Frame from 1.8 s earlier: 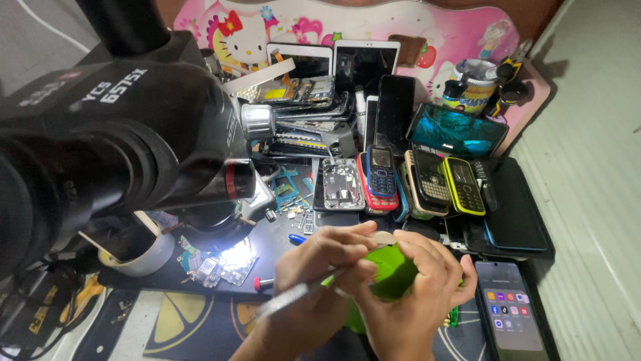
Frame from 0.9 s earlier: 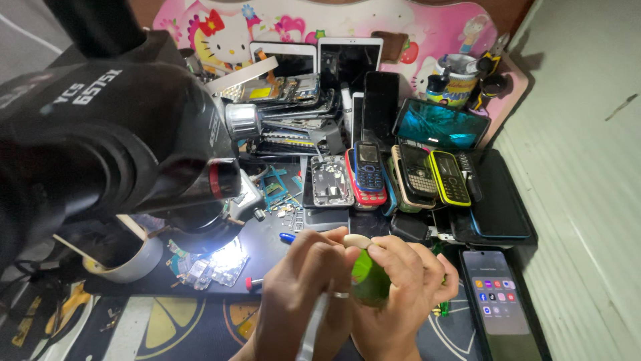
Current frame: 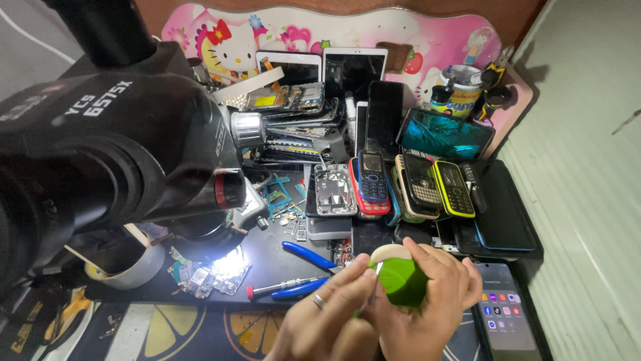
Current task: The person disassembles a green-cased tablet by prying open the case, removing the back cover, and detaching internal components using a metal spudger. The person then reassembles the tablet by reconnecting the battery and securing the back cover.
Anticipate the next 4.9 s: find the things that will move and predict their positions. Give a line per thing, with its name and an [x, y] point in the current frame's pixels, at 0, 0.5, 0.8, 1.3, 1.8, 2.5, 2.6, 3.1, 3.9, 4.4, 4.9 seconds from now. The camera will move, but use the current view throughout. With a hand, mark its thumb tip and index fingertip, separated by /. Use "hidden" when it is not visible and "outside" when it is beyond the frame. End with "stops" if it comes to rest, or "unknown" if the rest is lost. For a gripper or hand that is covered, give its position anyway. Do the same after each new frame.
green-cased tablet: [401, 284] [391, 288] [387, 292] [396, 290] [391, 276] [381, 304] [383, 304] [388, 309] [376, 311] [366, 314] [366, 311]
metal spudger: [376, 281] [367, 271] [333, 325] [372, 273] [348, 281] [314, 293] [310, 298] hidden hidden [305, 308] [287, 304]
cream corner bumper: [391, 252] [383, 254] [390, 258] [387, 257] [410, 271] [405, 237] [406, 241] [400, 242] [379, 254] stops
left hand: [373, 311]/[356, 317] [361, 301]/[342, 313] [335, 318]/[328, 317] [361, 310]/[358, 290] [390, 314]/[361, 327] [366, 275]/[366, 264] [363, 277]/[363, 266] [370, 308]/[364, 295] [352, 315]/[359, 305] [358, 302]/[366, 275] [348, 288]/[344, 274]
right hand: [375, 274]/[410, 244] [362, 270]/[400, 247] [364, 281]/[402, 253] [362, 279]/[401, 251] [386, 284]/[404, 253] [422, 251]/[402, 219] [423, 253]/[403, 221] [424, 253]/[396, 222] [399, 274]/[374, 236] [375, 283]/[365, 236] [394, 261]/[374, 236]

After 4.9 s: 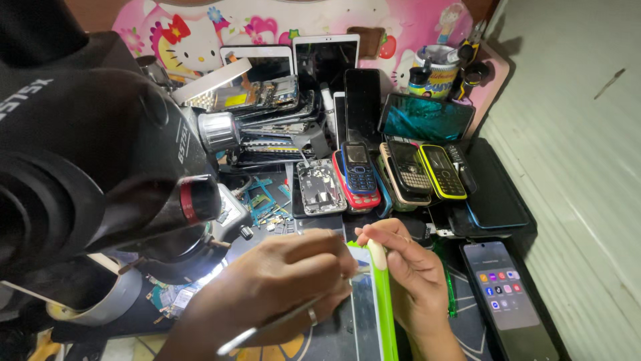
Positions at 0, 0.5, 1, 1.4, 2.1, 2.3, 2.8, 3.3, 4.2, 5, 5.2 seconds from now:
green-cased tablet: [369, 316] [372, 320] [372, 317] [370, 319] [357, 349] [345, 359] [342, 341] [343, 337] [354, 331] [360, 326] [361, 326]
metal spudger: [280, 321] [287, 329] hidden hidden outside outside [261, 360] [259, 360] outside [284, 288] [284, 274]
cream corner bumper: [378, 254] [375, 252] [370, 252] [369, 268] [358, 278] [344, 284] [343, 272] [337, 270] [370, 258] [378, 262] [378, 259]
blue-handled cutting pliers: [302, 262] [302, 262] [302, 262] [302, 262] [302, 262] [302, 262] [302, 262] [302, 262] [304, 276] [292, 253] [285, 250]
red-capped precision screwdriver: [266, 296] [266, 296] [266, 296] [266, 296] [266, 296] [266, 296] hidden hidden hidden [239, 234] [237, 237]
left hand: [348, 294]/[342, 279] [347, 302]/[347, 284] [346, 322]/[347, 306] [365, 307]/[342, 311] [346, 331]/[339, 315] [332, 336]/[321, 320] [311, 316]/[305, 311] [303, 339]/[296, 329] [276, 291]/[263, 285] [274, 283]/[260, 282] [262, 272]/[265, 262]
right hand: [393, 257]/[369, 233] [392, 251]/[364, 235] [389, 250]/[359, 234] [385, 260]/[356, 248] [372, 268]/[344, 260] [359, 275]/[331, 269] [355, 258]/[329, 257] [349, 257]/[332, 257] [381, 245]/[365, 243] [383, 241]/[372, 248] [382, 240]/[373, 247]

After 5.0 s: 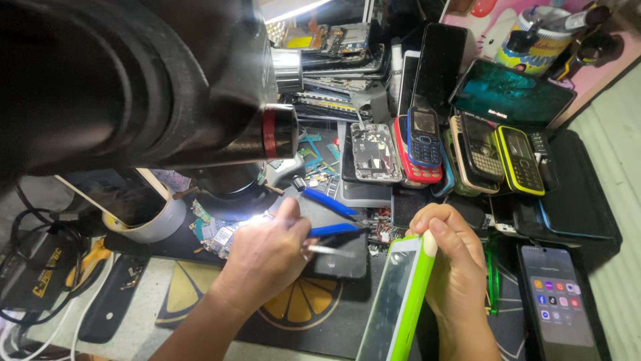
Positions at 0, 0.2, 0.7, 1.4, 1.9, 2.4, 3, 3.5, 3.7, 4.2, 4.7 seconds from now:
metal spudger: [322, 250] [325, 236] [339, 267] [346, 260] [345, 260] [362, 223] [354, 236] [360, 232] [360, 237] [367, 242] [372, 255]
blue-handled cutting pliers: [335, 217] [330, 212] [326, 208] [329, 209] [329, 209] [328, 206] [329, 206] [330, 203] [337, 206] [340, 211] [336, 215]
red-capped precision screwdriver: [301, 186] [302, 188] [304, 198] [304, 198] [304, 198] [304, 198] [304, 198] [304, 198] [304, 198] [304, 198] [311, 221]
left hand: [313, 243]/[299, 239] [303, 230]/[307, 220] [331, 250]/[311, 247] [306, 259]/[326, 240] [303, 264]/[312, 258] [321, 234]/[343, 219] [341, 243]/[333, 232] [317, 238]/[344, 222] [325, 240]/[345, 226] [330, 246]/[350, 228] [342, 254]/[342, 241]
right hand: [441, 222]/[424, 227] [439, 221]/[425, 226] [437, 221]/[424, 225] [436, 222]/[423, 224] [435, 222]/[423, 225] [436, 220]/[422, 223] [437, 220]/[423, 222] [426, 225]/[427, 230] [449, 217]/[405, 222] [428, 226]/[404, 244] [423, 224]/[404, 238]

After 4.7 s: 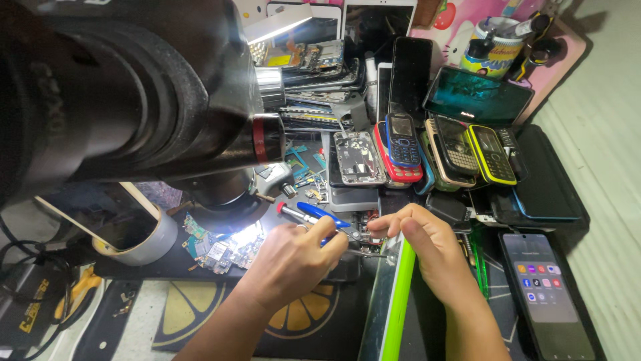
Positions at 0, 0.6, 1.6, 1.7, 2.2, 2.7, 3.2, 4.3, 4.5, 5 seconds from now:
green-cased tablet: [390, 303] [388, 305] [386, 303] [387, 303] [386, 304] [385, 304] [378, 283] [351, 306] [341, 301] [329, 326]
metal spudger: [363, 254] [361, 254] [332, 223] [334, 224] [344, 233] [332, 263] [372, 316] hidden hidden hidden
cream corner bumper: hidden hidden hidden hidden hidden hidden [388, 225] [421, 293] [406, 289] [350, 248]
blue-handled cutting pliers: [325, 218] [324, 215] [324, 236] stops
left hand: [335, 255]/[333, 244] [332, 252]/[340, 236] [314, 233]/[312, 225] [317, 235]/[315, 228] [327, 239]/[324, 238] [348, 261]/[348, 248] [362, 309]/[383, 232] [310, 313]/[338, 286] [297, 302]/[319, 285] [318, 331]/[335, 321]
right hand: [407, 218]/[392, 235] [410, 218]/[388, 235] [408, 220]/[384, 238] [408, 219]/[384, 238] [409, 220]/[386, 238] [407, 220]/[388, 236] [414, 225]/[380, 220] [426, 308]/[431, 292] [417, 306]/[422, 293] [371, 258]/[374, 246]

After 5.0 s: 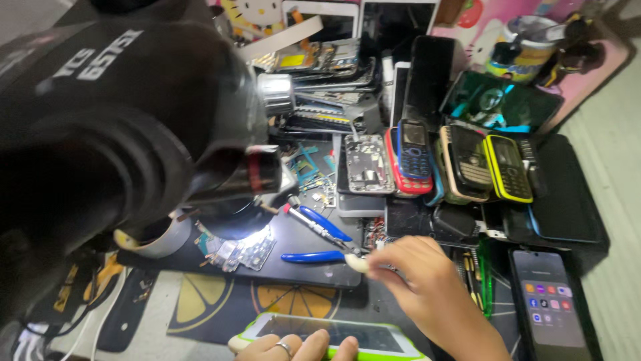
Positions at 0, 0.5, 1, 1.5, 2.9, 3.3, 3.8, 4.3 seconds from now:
green-cased tablet: [330, 339] [329, 349] [339, 338] [315, 337] [321, 343] [324, 346] stops
cream corner bumper: [356, 263] [306, 252] stops
left hand: [320, 342]/[336, 336] [321, 357]/[346, 342] [324, 348]/[340, 313] outside outside outside outside/[417, 346] outside/[405, 357]
right hand: [376, 275]/[378, 265] [318, 254]/[315, 245] [389, 360]/[387, 328] [400, 343]/[390, 321] [421, 346]/[393, 329] [424, 347]/[395, 334] [419, 354]/[397, 339] [421, 349]/[395, 326]

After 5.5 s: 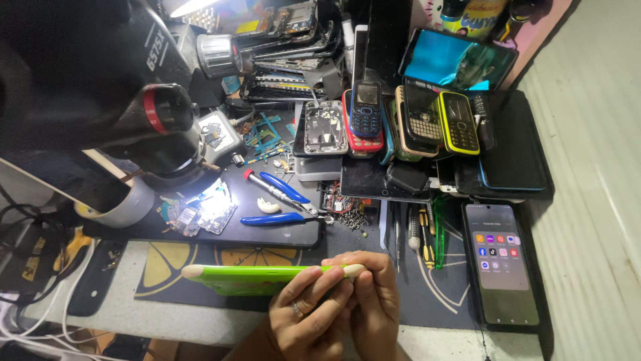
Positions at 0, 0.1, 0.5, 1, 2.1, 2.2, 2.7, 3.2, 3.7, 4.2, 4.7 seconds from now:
green-cased tablet: [268, 279] [266, 285] [249, 282] [262, 281] [212, 289] [349, 290] [286, 290] [222, 290] [202, 297] [300, 288] hidden
metal spudger: hidden hidden [297, 341] hidden [279, 325] [281, 313] [369, 317] [322, 324] [271, 332] [282, 281] [302, 291]
left hand: [346, 310]/[329, 325] [341, 306]/[321, 324] [337, 306]/[324, 296] [362, 313]/[354, 309] [329, 307]/[329, 295] [336, 303]/[333, 290] [349, 306]/[371, 309] [310, 336]/[306, 314] [321, 326]/[316, 306] [311, 302]/[311, 288] [331, 301]/[333, 286]
right hand: [368, 276]/[348, 263] [365, 275]/[347, 263] [357, 277]/[342, 270] [367, 288]/[355, 274] [371, 279]/[353, 271] [368, 279]/[352, 271] [363, 282]/[357, 264] [367, 276]/[347, 269] [372, 275]/[353, 272] [372, 280]/[353, 276] [370, 279]/[355, 269]

